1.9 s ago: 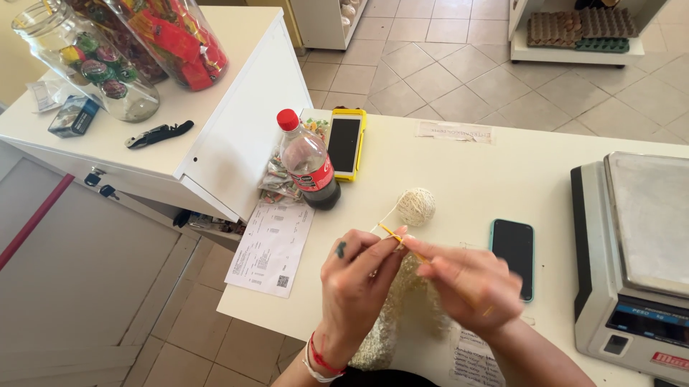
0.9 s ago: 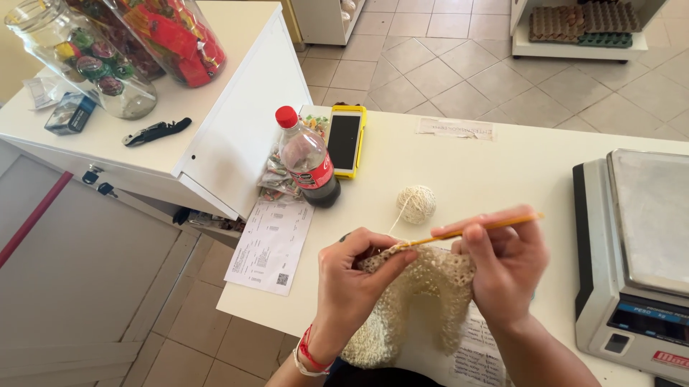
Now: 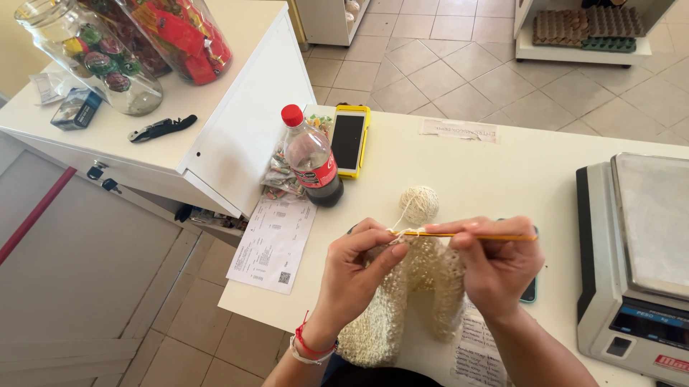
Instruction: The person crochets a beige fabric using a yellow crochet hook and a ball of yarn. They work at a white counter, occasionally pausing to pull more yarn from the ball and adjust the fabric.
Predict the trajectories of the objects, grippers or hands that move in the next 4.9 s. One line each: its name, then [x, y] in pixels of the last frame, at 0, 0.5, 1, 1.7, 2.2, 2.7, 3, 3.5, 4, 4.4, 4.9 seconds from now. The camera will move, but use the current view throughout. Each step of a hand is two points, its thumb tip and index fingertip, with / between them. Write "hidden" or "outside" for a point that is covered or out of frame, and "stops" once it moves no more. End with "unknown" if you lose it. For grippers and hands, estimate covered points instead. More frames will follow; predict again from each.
yellow crochet hook: [465, 235] [458, 272] [471, 225] [481, 209] [483, 214] [476, 219] [483, 223] [438, 231] [412, 213] [436, 207] [474, 241]
beige crocheted fabric: [401, 288] [405, 283] [410, 284] [418, 284] [419, 284] [419, 283] [419, 283] [419, 289] [406, 288] [403, 286] [412, 275]
left hand: [404, 249]/[403, 247] [399, 239]/[397, 233] [401, 253]/[406, 252] [410, 256]/[411, 251] [413, 256]/[413, 248] [415, 255]/[416, 248] [416, 257]/[416, 248] [419, 257]/[415, 243] [389, 257]/[382, 233] [393, 246]/[396, 241] [401, 246]/[404, 240]
right hand: [459, 234]/[472, 235] [451, 267]/[454, 261] [481, 221]/[481, 223] [494, 194]/[494, 208] [498, 202]/[498, 211] [489, 208]/[487, 218] [493, 219]/[490, 221] [445, 220]/[454, 227] [409, 206]/[413, 211] [441, 200]/[441, 201] [471, 237]/[463, 236]

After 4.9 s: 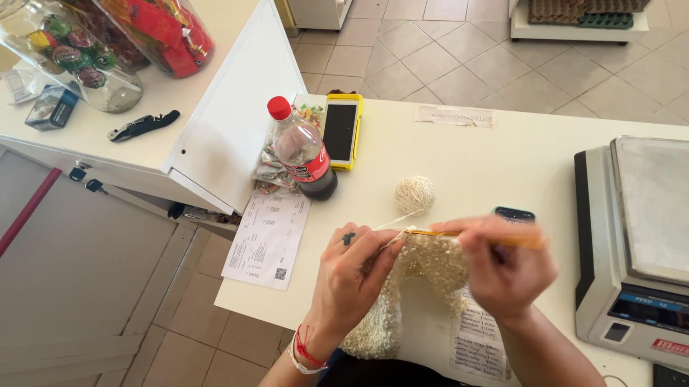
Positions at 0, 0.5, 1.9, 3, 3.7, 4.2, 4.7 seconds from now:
yellow crochet hook: [474, 238] [474, 217] [451, 214] [434, 249] [484, 281] [464, 250] [485, 217]
beige crocheted fabric: [409, 274] [403, 276] [405, 286] [394, 297] [399, 279] [417, 275] [432, 282]
left hand: [398, 245]/[400, 238] [391, 244]/[398, 237] [411, 265]/[407, 253] [401, 246]/[396, 244] [403, 234]/[402, 222] [418, 243]/[418, 218] [413, 262]/[417, 271]
right hand: [470, 235]/[461, 233] [483, 210]/[485, 213] [459, 202]/[459, 209] [422, 253]/[430, 254] [486, 284]/[491, 268] [465, 254]/[456, 266] [496, 210]/[492, 213]

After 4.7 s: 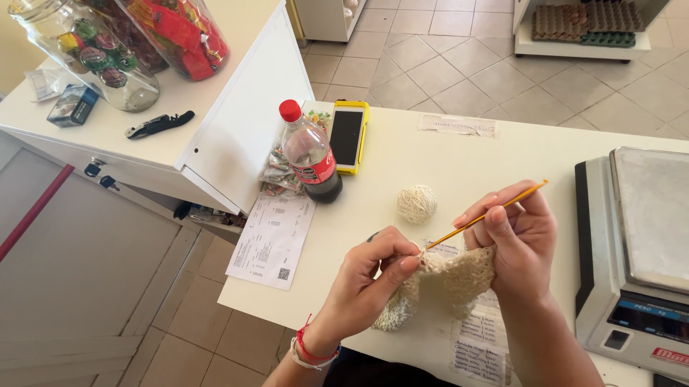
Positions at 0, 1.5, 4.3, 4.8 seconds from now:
yellow crochet hook: [484, 216] [409, 267] [361, 350] [364, 312]
beige crocheted fabric: [433, 277] [420, 323] [370, 326] [377, 312]
ball of cream yarn: [417, 203] [417, 203] [417, 203] [365, 131]
left hand: [415, 258]/[419, 267] [352, 257]/[357, 261] [342, 321]/[348, 325] [341, 291]/[342, 294]
right hand: [496, 210]/[492, 213] [528, 314]/[549, 309] [563, 147]/[568, 148] outside/[650, 24]

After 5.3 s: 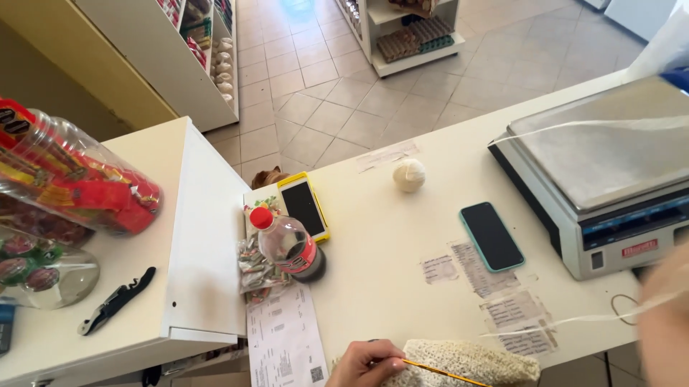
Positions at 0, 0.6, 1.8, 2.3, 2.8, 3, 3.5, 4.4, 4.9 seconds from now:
yellow crochet hook: [444, 373] [465, 354] [467, 373] [456, 355] [389, 309] [416, 324] [413, 289] [458, 300] [443, 294]
beige crocheted fabric: [452, 363] [450, 358] [437, 386] [432, 386] [405, 367] [411, 372] [410, 354] [426, 364] [420, 361]
ball of cream yarn: [409, 175] [370, 236] [324, 313] [327, 331] [299, 309] [292, 316] stops
left hand: [404, 361]/[404, 366] [421, 346]/[421, 344] [420, 366]/[421, 370] [409, 350]/[413, 351] [359, 322]/[364, 325] [376, 332]/[382, 336] [377, 304]/[380, 302] [416, 308]/[420, 313] [409, 336]/[405, 319]
right hand: [663, 41]/[608, 27] [383, 262]/[356, 231] [386, 211]/[380, 234] [501, 137]/[467, 151] [491, 93]/[480, 90] [430, 231]/[411, 220] [445, 311]/[472, 299] [434, 329]/[418, 302] [433, 296]/[425, 294]

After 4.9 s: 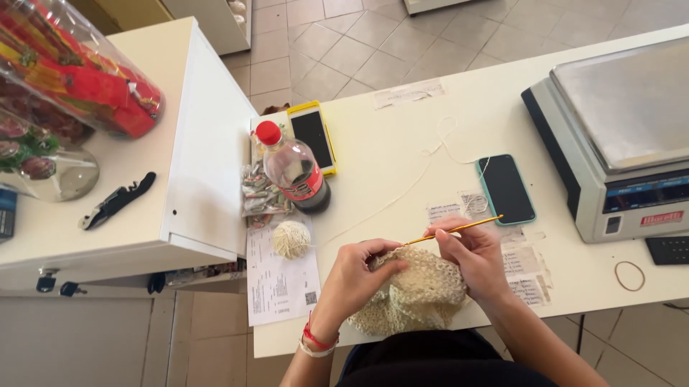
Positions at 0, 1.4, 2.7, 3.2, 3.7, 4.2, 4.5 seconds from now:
yellow crochet hook: [450, 231] [457, 242] [462, 226] [454, 269] [458, 234] [461, 235] [445, 243]
left hand: [408, 265]/[406, 250] [409, 245]/[407, 236] [418, 261]/[413, 256] [415, 249]/[410, 251] [415, 243]/[413, 242] [413, 234]/[410, 235] [420, 240]/[422, 235]
right hand: [439, 232]/[432, 229] [444, 245]/[454, 242] [456, 226]/[458, 227] [431, 267]/[438, 259] [437, 232]/[444, 230] [438, 235]/[449, 234] [429, 244]/[436, 241]

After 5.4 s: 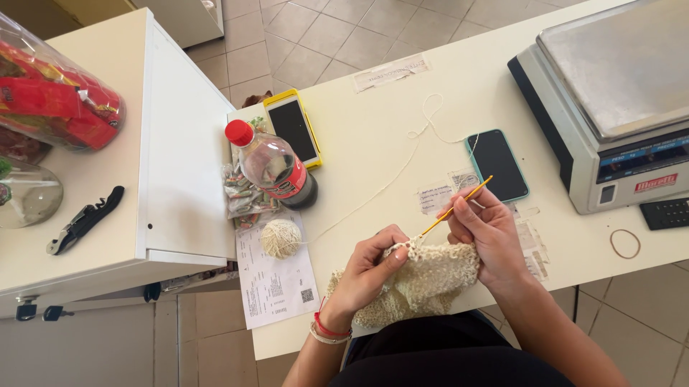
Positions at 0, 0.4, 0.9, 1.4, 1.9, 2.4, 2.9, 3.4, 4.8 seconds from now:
yellow crochet hook: [454, 207] [458, 217] [431, 248] [453, 222] [446, 229] [450, 209] [457, 221] [460, 241] hidden
beige crocheted fabric: [418, 282] [415, 281] [412, 286] [418, 278] [414, 278] [415, 281] [415, 279] [417, 280] [476, 241]
left hand: [408, 249]/[412, 257] [415, 245]/[399, 240] [414, 239]/[411, 235] [409, 234]/[407, 234] [407, 237]/[411, 231] [397, 252]/[398, 266] [412, 243]/[401, 242] [411, 240]/[402, 241] [409, 230]/[408, 233]
right hand: [457, 200]/[456, 201] [444, 218]/[451, 215] [416, 244]/[415, 247] [444, 220]/[450, 219] [433, 229]/[434, 224] [453, 202]/[449, 208] [450, 222]/[449, 221] [450, 244]/[454, 237] [455, 268]/[444, 250]

